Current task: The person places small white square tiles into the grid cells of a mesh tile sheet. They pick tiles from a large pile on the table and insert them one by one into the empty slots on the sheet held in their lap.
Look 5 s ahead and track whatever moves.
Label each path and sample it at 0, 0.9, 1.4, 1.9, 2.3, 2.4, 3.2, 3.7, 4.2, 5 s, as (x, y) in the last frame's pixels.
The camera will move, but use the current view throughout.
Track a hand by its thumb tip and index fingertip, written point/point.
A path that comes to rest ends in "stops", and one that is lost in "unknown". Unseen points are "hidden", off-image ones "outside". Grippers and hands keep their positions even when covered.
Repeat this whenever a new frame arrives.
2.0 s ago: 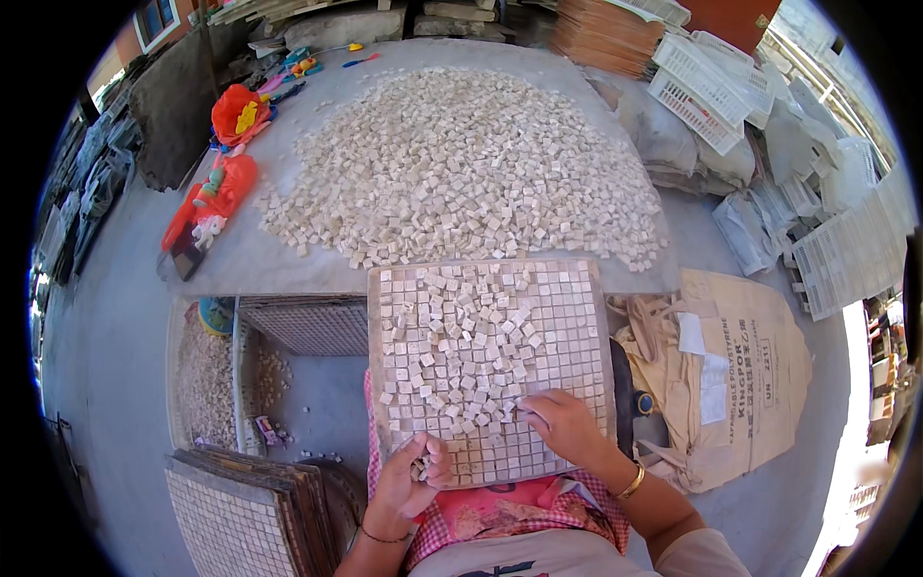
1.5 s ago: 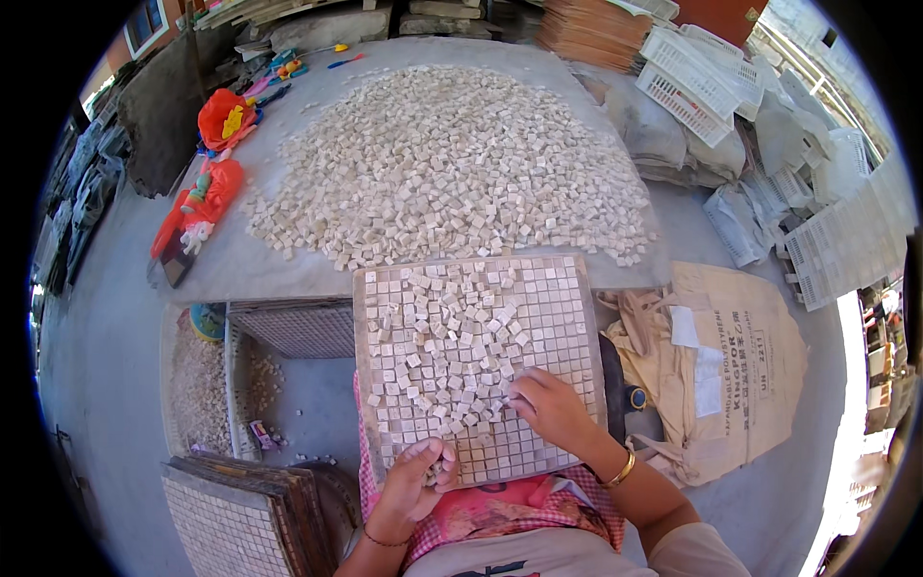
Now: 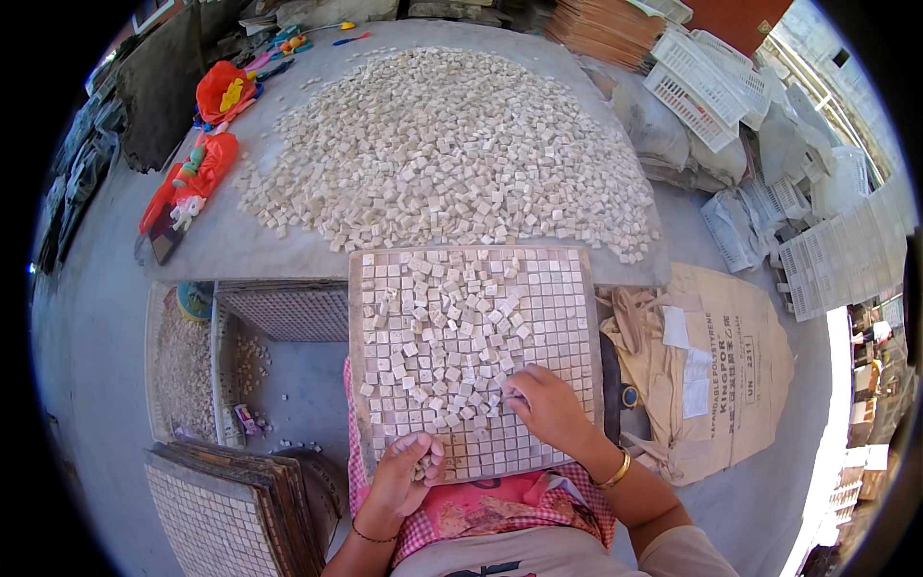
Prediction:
right hand: (511, 403)/(510, 391) (508, 421)/(511, 414) (498, 405)/(500, 395) (537, 387)/(540, 383) (538, 388)/(540, 387) (537, 386)/(541, 388) (537, 388)/(543, 386) (506, 391)/(505, 376) (523, 389)/(525, 385) (510, 374)/(510, 360)

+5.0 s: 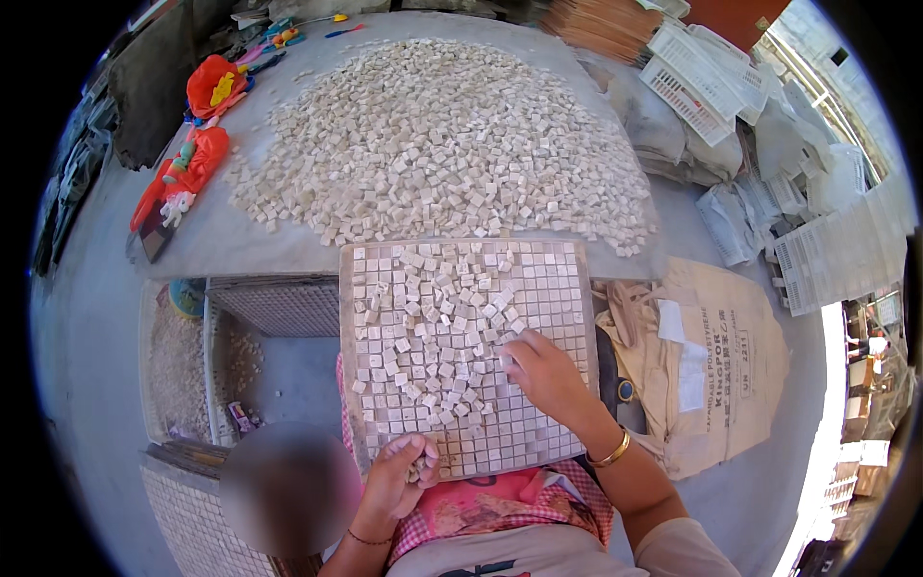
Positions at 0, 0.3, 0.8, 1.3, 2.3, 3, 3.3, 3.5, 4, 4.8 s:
handful of small white tiles: (418, 467) (423, 466) (442, 459) (455, 471) hidden hidden hidden hidden hidden hidden
small white square tile: hidden hidden hidden hidden hidden (520, 422) (539, 434) (531, 448) hidden hidden
left hand: (415, 438)/(430, 454) (426, 438)/(437, 449) (456, 442)/(461, 449) (455, 443)/(471, 454) (182, 360)/(189, 349) (456, 444)/(457, 437) (449, 449)/(449, 442) (446, 453)/(447, 446) (447, 454)/(448, 449) (452, 423)/(452, 414)
right hand: (508, 369)/(508, 355) (509, 390)/(512, 384) (501, 390)/(504, 380) (482, 408)/(481, 393) (535, 428)/(537, 414) (527, 423)/(513, 421) (547, 438)/(539, 433) (536, 453)/(537, 444) (534, 450)/(535, 444) (482, 430)/(485, 413)

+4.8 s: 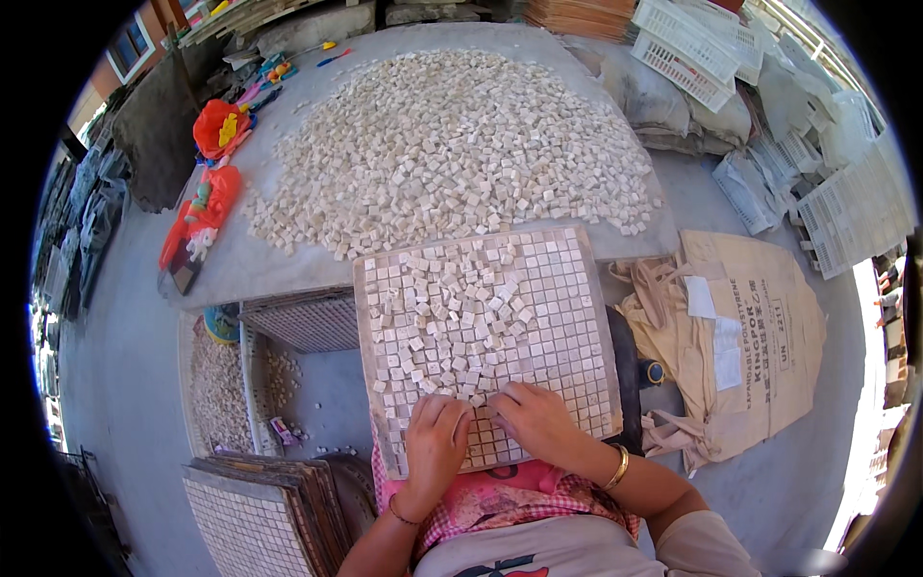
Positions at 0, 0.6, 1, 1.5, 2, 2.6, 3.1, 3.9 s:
left hand: (468, 416)/(466, 408) (476, 413)/(475, 397) (487, 424)/(485, 411) (491, 434)/(490, 422) (539, 437)/(540, 419) (551, 432)/(552, 422) (432, 413)/(437, 409) (484, 392)/(476, 380)
right hand: (498, 421)/(499, 405) (568, 429)/(566, 416) (551, 424)/(554, 418) (549, 430)/(549, 422) (575, 419)/(573, 406) (573, 432)/(573, 418) (539, 407)/(539, 394) (567, 432)/(568, 418)

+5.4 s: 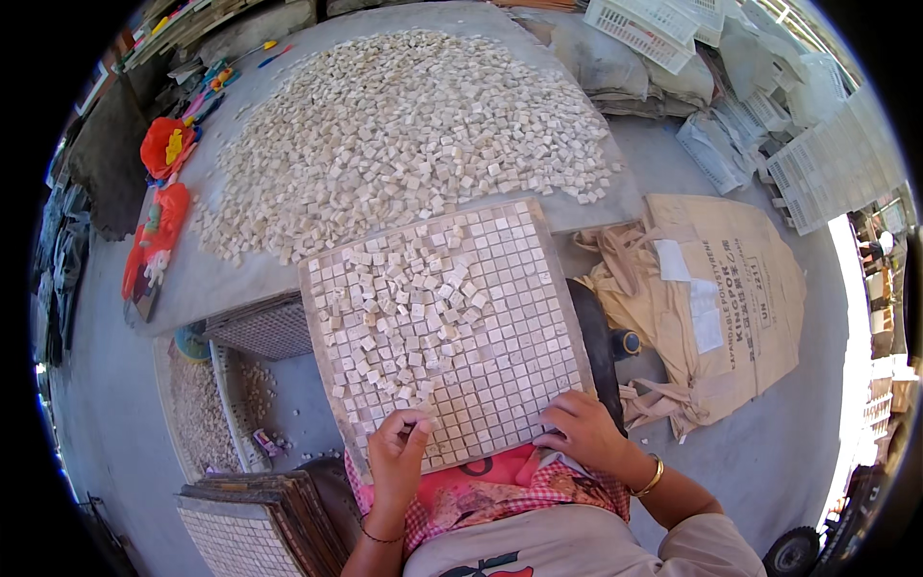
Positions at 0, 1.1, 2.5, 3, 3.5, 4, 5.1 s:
small bunch of white tiles: hidden (483, 445) (350, 442) (365, 435) (379, 429) (393, 435) (390, 422)
small white square tile: hidden hidden hidden hidden hidden (435, 409) (514, 335)
left hand: (427, 421)/(429, 420) (471, 432)/(491, 421) (341, 430)/(347, 423) (376, 412)/(389, 409) (343, 404)/(384, 388) (349, 398)/(410, 382) (338, 410)/(393, 393)
right hand: (541, 439)/(546, 423) (505, 458)/(502, 435) (521, 417)/(522, 410) (460, 396)/(452, 381) (454, 393)/(440, 377) (443, 411)/(430, 395) (513, 341)/(509, 333)

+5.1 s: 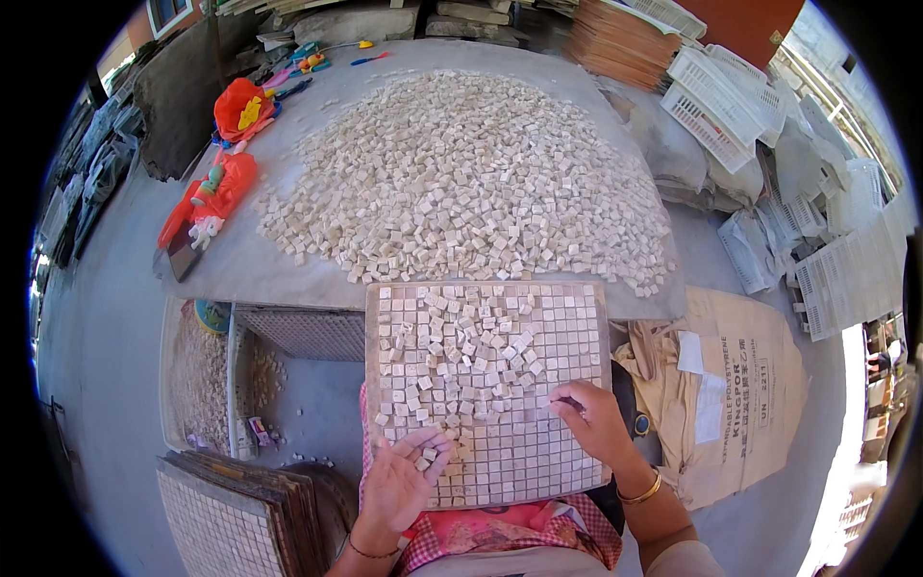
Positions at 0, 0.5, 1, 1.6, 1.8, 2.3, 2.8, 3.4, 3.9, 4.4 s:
small bunch of white tiles: (424, 457) (421, 454) (443, 480) hidden hidden hidden hidden hidden hidden hidden
left hand: (375, 435)/(432, 431) (378, 434)/(426, 428) (454, 467)/(461, 462) (482, 473)/(494, 472) (471, 467)/(484, 467) (388, 441)/(398, 441) (402, 446)/(412, 447) (397, 448)/(408, 447) (400, 450)/(411, 450) (431, 460)/(437, 454)
right hand: (554, 407)/(551, 400) (535, 418)/(536, 413) (543, 413)/(543, 403) (536, 414)/(536, 403) (523, 437)/(521, 430) (510, 440)/(507, 432) (507, 451)/(507, 437) (508, 441)/(510, 430) (494, 431)/(493, 422) (491, 441)/(486, 436)

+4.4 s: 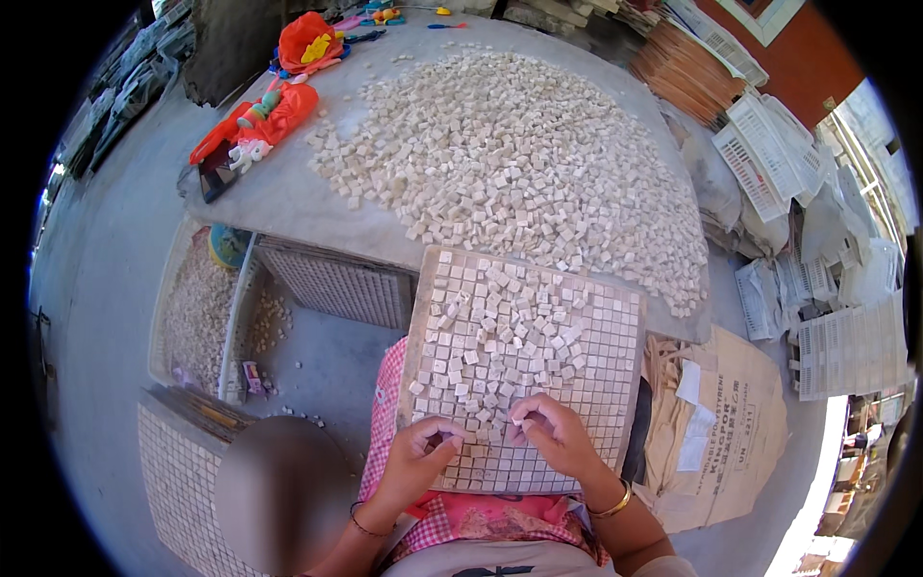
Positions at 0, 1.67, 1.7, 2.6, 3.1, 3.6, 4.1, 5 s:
small bunch of white tiles: hidden (429, 454) (427, 460) (426, 489) (382, 483) hidden hidden hidden
left hand: (457, 438)/(464, 433) (410, 438)/(430, 435) (418, 441)/(440, 439) (425, 459)/(449, 465) (384, 457)/(396, 459) (414, 472)/(419, 469) (419, 477)/(422, 469) (422, 480)/(440, 482)
right hand: (521, 427)/(518, 422) (489, 437)/(493, 424) (484, 446)/(488, 431) (488, 463)/(484, 441) (454, 484)/(457, 468) (447, 485)/(452, 465) (453, 472)/(438, 464) (447, 489)/(446, 475)

